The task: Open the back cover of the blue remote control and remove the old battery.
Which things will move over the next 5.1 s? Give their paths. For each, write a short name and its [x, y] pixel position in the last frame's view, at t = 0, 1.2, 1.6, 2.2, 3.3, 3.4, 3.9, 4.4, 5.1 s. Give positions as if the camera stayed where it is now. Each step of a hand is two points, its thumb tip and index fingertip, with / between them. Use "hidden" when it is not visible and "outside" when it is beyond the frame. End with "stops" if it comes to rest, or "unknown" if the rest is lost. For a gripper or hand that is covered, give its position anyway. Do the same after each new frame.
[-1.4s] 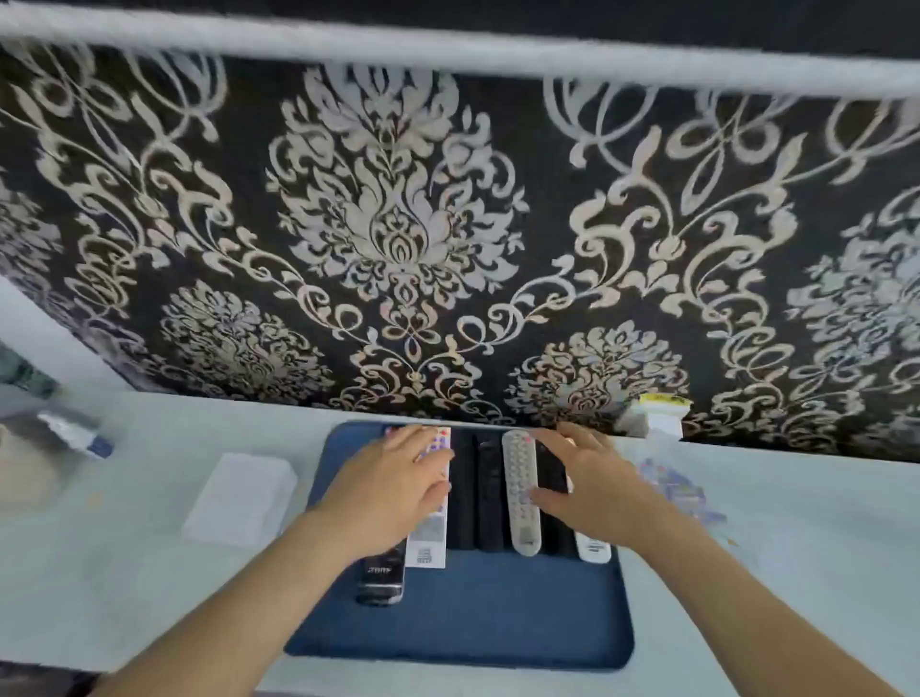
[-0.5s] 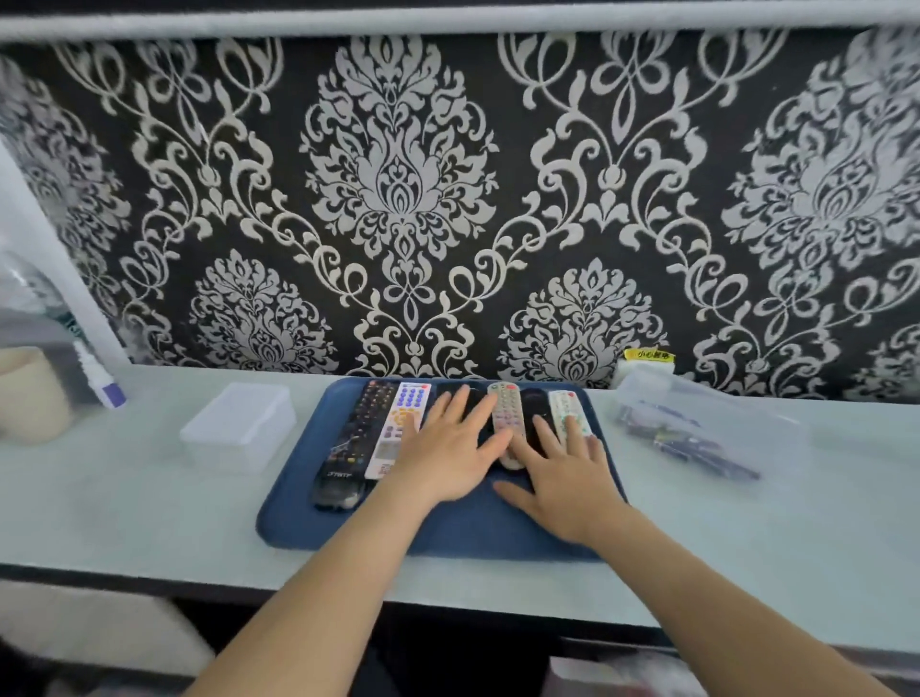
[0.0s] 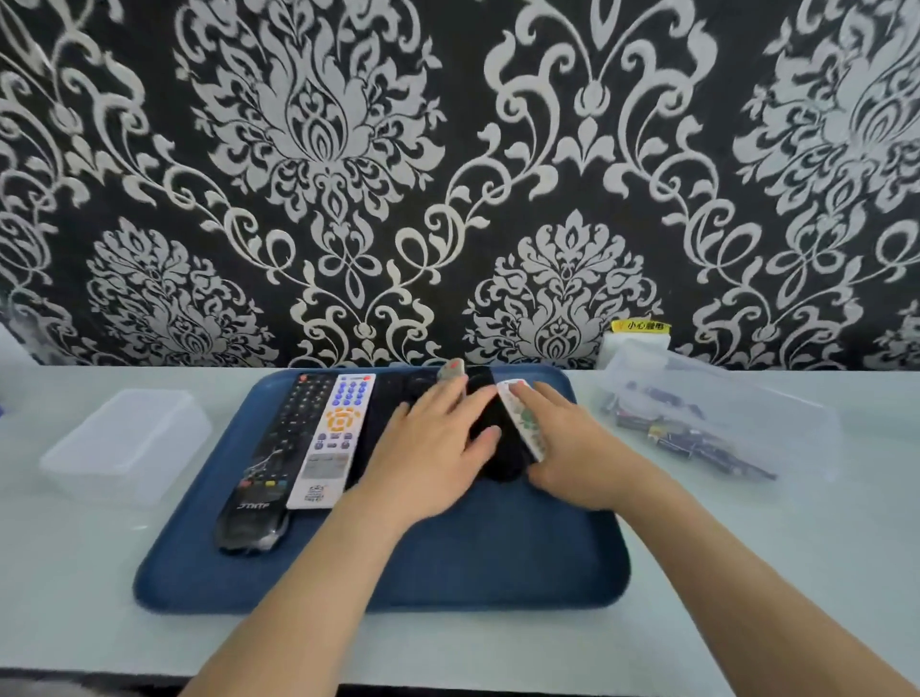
blue remote control: [526, 421] [563, 413] [550, 402] [577, 396] [583, 415] [583, 413] [582, 414] [571, 426] [553, 387]
blue battery cover: hidden [559, 464] [547, 453] [553, 481] [552, 558] stops
dark blue battery: hidden hidden hidden [577, 436] [591, 455] [591, 451] [587, 452] [572, 468] [561, 443]
dark blue battery: hidden hidden hidden [566, 433] [576, 456] [576, 452] [572, 452] [558, 467] [549, 448]
left hand: [494, 425]/[490, 382] [555, 486]/[549, 404] [570, 479]/[553, 417] [582, 492]/[544, 473] [582, 481]/[576, 453] [579, 478]/[574, 451] [582, 474]/[581, 442] [582, 491]/[571, 453] [549, 421]/[543, 404]
right hand: [515, 465]/[505, 386] [557, 432]/[529, 408] [551, 383]/[517, 377] [574, 364]/[548, 375] [588, 369]/[540, 376] [591, 368]/[542, 373] [593, 373]/[543, 374] [568, 384]/[513, 397] [567, 377]/[532, 394]

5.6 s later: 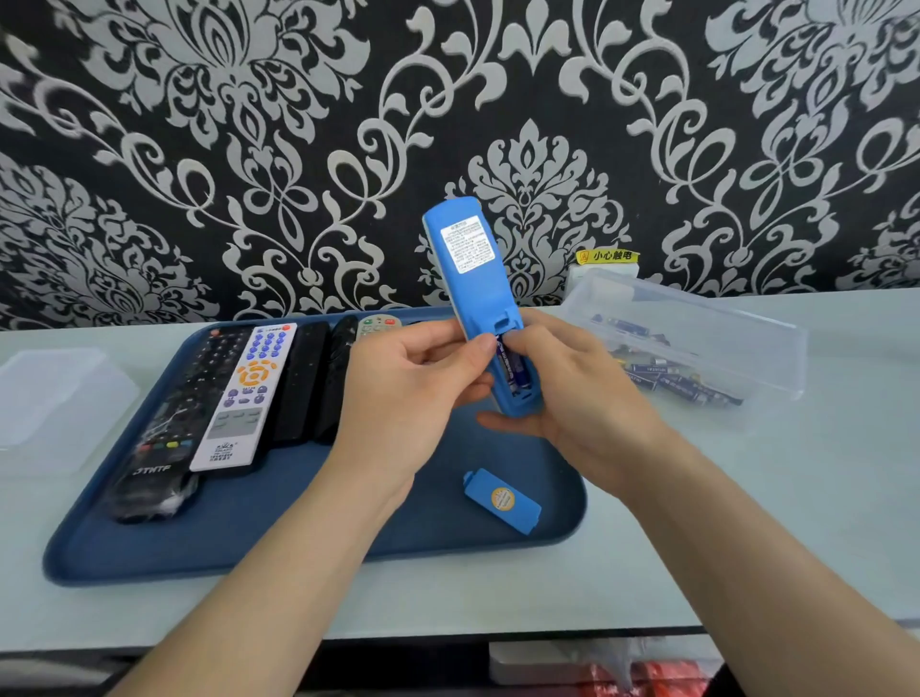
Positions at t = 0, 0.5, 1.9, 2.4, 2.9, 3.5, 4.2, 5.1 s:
blue remote control: [486, 308] [500, 314] [524, 419] [522, 416] [558, 426] [563, 333] [552, 347] [557, 344]
dark blue battery: [517, 365] [527, 377] [499, 363] [498, 360] [505, 368] [550, 395] [543, 406] hidden
dark blue battery: [506, 368] hidden [486, 367] [487, 363] [495, 378] [537, 382] hidden hidden
left hand: [491, 339]/[500, 317] [514, 352]/[518, 324] [489, 385]/[491, 344] [482, 372]/[491, 347] [515, 406]/[525, 316] [541, 373]/[511, 359] [514, 392]/[506, 413] [512, 396]/[519, 401]
right hand: [505, 339]/[464, 331] [514, 352]/[478, 350] [498, 326]/[452, 320] [497, 327]/[455, 327] [494, 341]/[479, 373] [631, 226]/[515, 263] [595, 236]/[496, 285] [600, 239]/[506, 287]

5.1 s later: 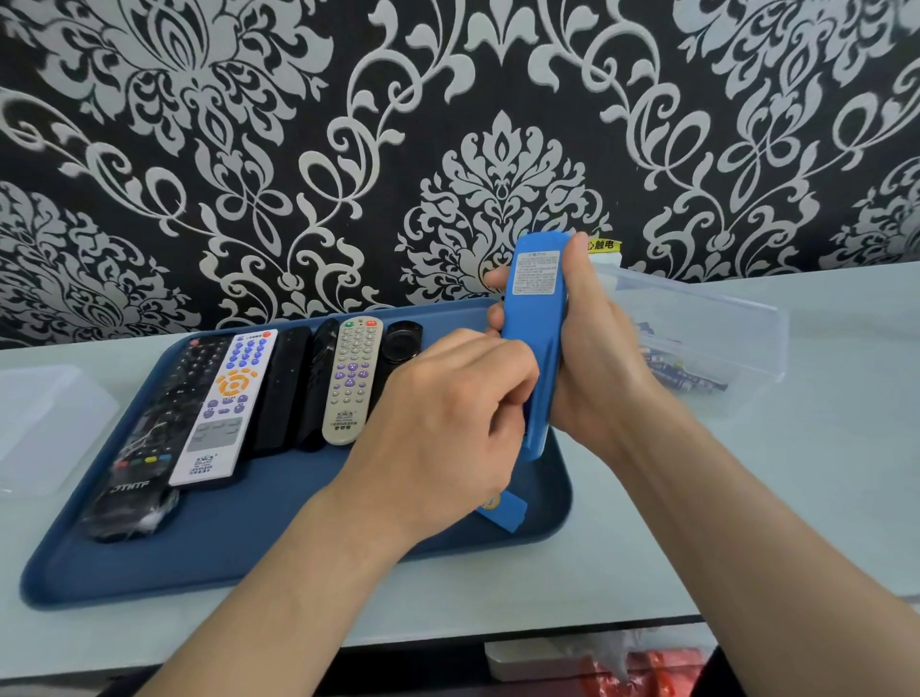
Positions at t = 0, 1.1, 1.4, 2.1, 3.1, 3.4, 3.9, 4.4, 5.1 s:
blue remote control: [536, 338] [534, 336] [540, 333] [545, 332] [541, 333] [547, 321] [520, 322] [560, 336] [535, 354]
dark blue battery: hidden hidden [525, 397] hidden [523, 370] [532, 361] [513, 415] [476, 520] [476, 520]
dark blue battery: hidden hidden hidden hidden hidden hidden hidden [533, 378] [520, 410]
left hand: [491, 393]/[498, 398] [484, 415]/[510, 382] [497, 408]/[516, 373] [480, 402]/[513, 375] [533, 387]/[520, 340] [548, 378]/[530, 366] [522, 377]/[505, 364] [512, 394]/[516, 383] [512, 433]/[514, 395]
right hand: [574, 229]/[481, 282] [567, 230]/[473, 286] [584, 227]/[488, 274] [589, 226]/[493, 277] [591, 232]/[496, 273] [598, 217]/[506, 266] [558, 230]/[491, 294] [617, 236]/[518, 276] [558, 250]/[482, 311]

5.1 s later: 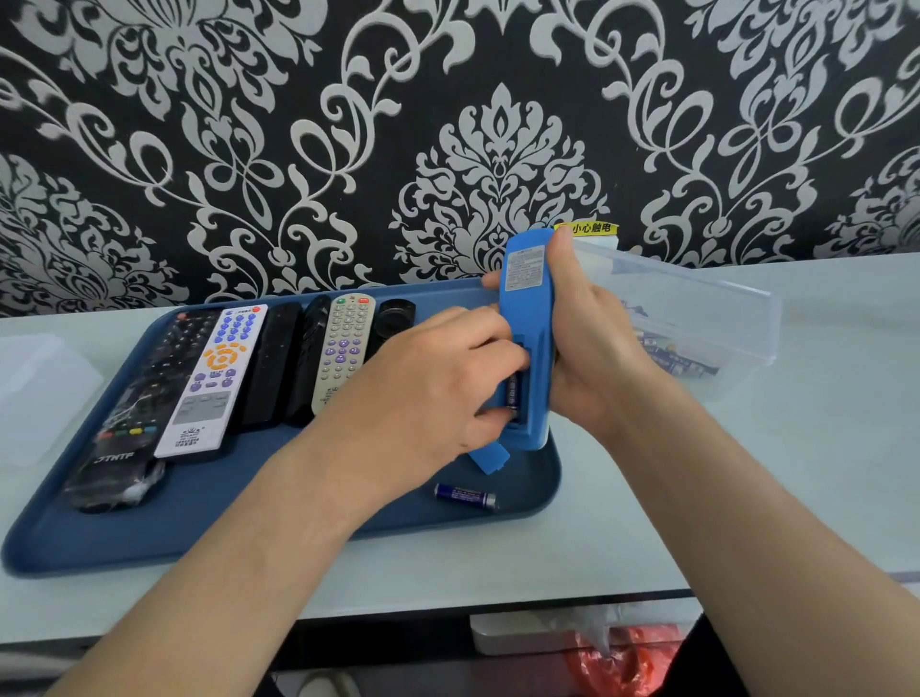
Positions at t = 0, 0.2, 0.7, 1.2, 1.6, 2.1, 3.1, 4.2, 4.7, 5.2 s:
blue remote control: [529, 333] [526, 332] [543, 316] [456, 266] [458, 258] [453, 268] [504, 373] [501, 349] [494, 332] [489, 329]
dark blue battery: [512, 388] [510, 391] [518, 362] [475, 314] [472, 315] [469, 316] [489, 302] [497, 292] hidden hidden
left hand: [504, 410]/[506, 373] [502, 416]/[505, 379] [503, 376]/[495, 353] [485, 340]/[470, 326] [466, 331]/[452, 332] [455, 324]/[445, 312] [486, 328]/[474, 313] [463, 301]/[484, 269] [509, 294]/[504, 269] [501, 292]/[507, 269]
right hand: [555, 227]/[477, 288] [546, 232]/[474, 298] [588, 219]/[496, 261] [479, 312]/[449, 287] [478, 281]/[450, 277] [472, 295]/[443, 284] [493, 241]/[446, 301] [515, 226]/[440, 259] [503, 232]/[444, 229] [491, 241]/[432, 240]

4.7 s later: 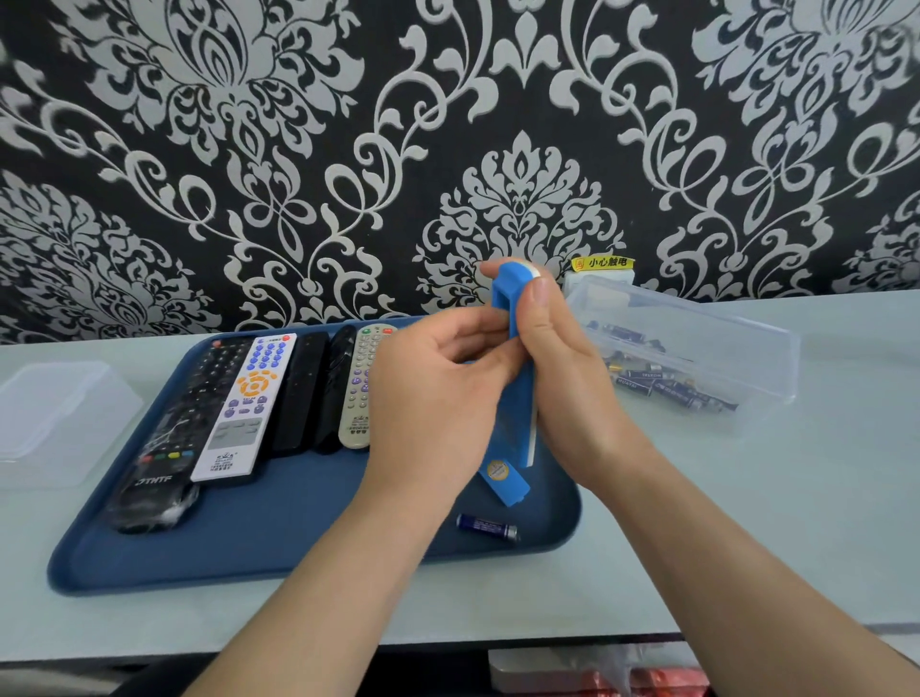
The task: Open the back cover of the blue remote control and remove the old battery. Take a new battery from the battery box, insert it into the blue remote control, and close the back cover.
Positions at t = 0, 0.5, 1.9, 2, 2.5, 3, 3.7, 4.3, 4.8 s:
blue remote control: [517, 371] [514, 369] [527, 392] [521, 379] [521, 423] stops
clear plastic battery box with hinged lid: [683, 352] [683, 352] [683, 352] [683, 352] [691, 347] [713, 352] [693, 350] [696, 340] [696, 340]
left hand: [531, 333]/[526, 309] [524, 332]/[530, 311] [544, 401]/[521, 341] [533, 389]/[504, 332] [569, 356]/[584, 323] [599, 334]/[605, 315] [638, 302]/[641, 296] [596, 340]/[618, 366] [647, 300]/[663, 283]
right hand: [525, 276]/[470, 271] [514, 284]/[459, 282] [511, 313]/[504, 317] [527, 320]/[536, 282] [709, 398]/[669, 327] [724, 404]/[773, 291] [729, 392]/[810, 284] [676, 359]/[626, 355] [656, 358]/[638, 357]

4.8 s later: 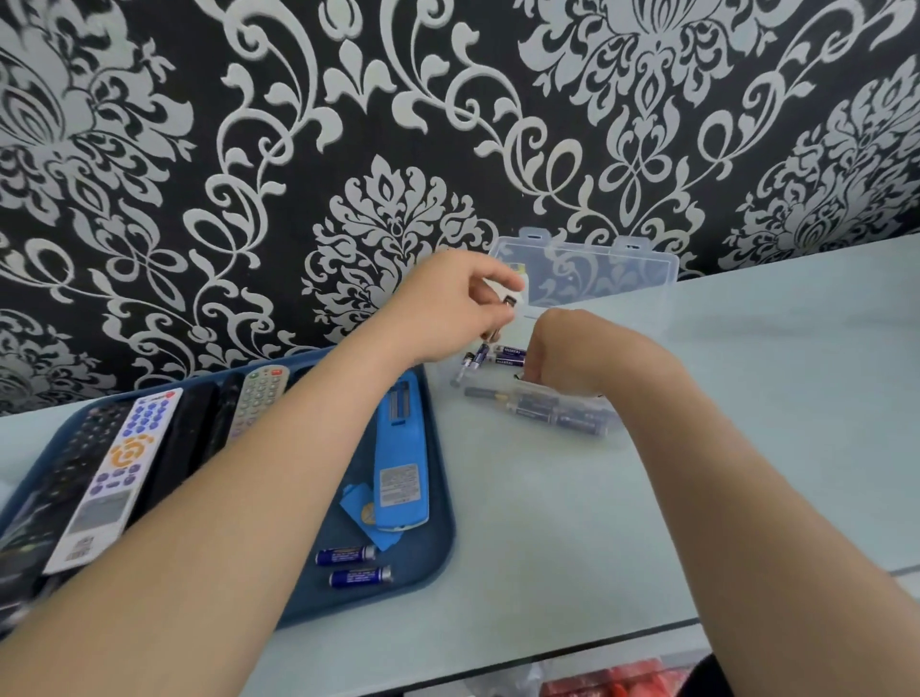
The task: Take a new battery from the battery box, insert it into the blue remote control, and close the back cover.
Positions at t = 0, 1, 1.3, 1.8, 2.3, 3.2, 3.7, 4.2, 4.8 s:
blue remote control: [400, 447] [400, 447] [400, 447] [392, 430] [389, 430] [397, 360] [372, 377] [364, 386] [363, 385]
red and black battery: hidden [374, 375] [367, 397] [352, 373] [329, 375] [319, 353] [317, 367] [317, 370] [331, 369]
red and black battery: [502, 313] [343, 371] [331, 379] [311, 393] [289, 408] [255, 375] [265, 354] [265, 354] hidden
left hand: [509, 312]/[523, 293] [348, 377]/[368, 365] [356, 366]/[367, 367] [340, 370]/[347, 357] [309, 359]/[320, 352] [310, 356]/[312, 336] [294, 351]/[300, 348] [295, 339]/[295, 327] [298, 356]/[299, 353]
right hand: [541, 364]/[529, 364] [369, 379]/[373, 354] [351, 388]/[369, 374] [360, 445]/[402, 410] [353, 426]/[401, 409] [322, 343]/[353, 347] [323, 410]/[353, 354] [316, 413]/[345, 367] [331, 412]/[343, 375]

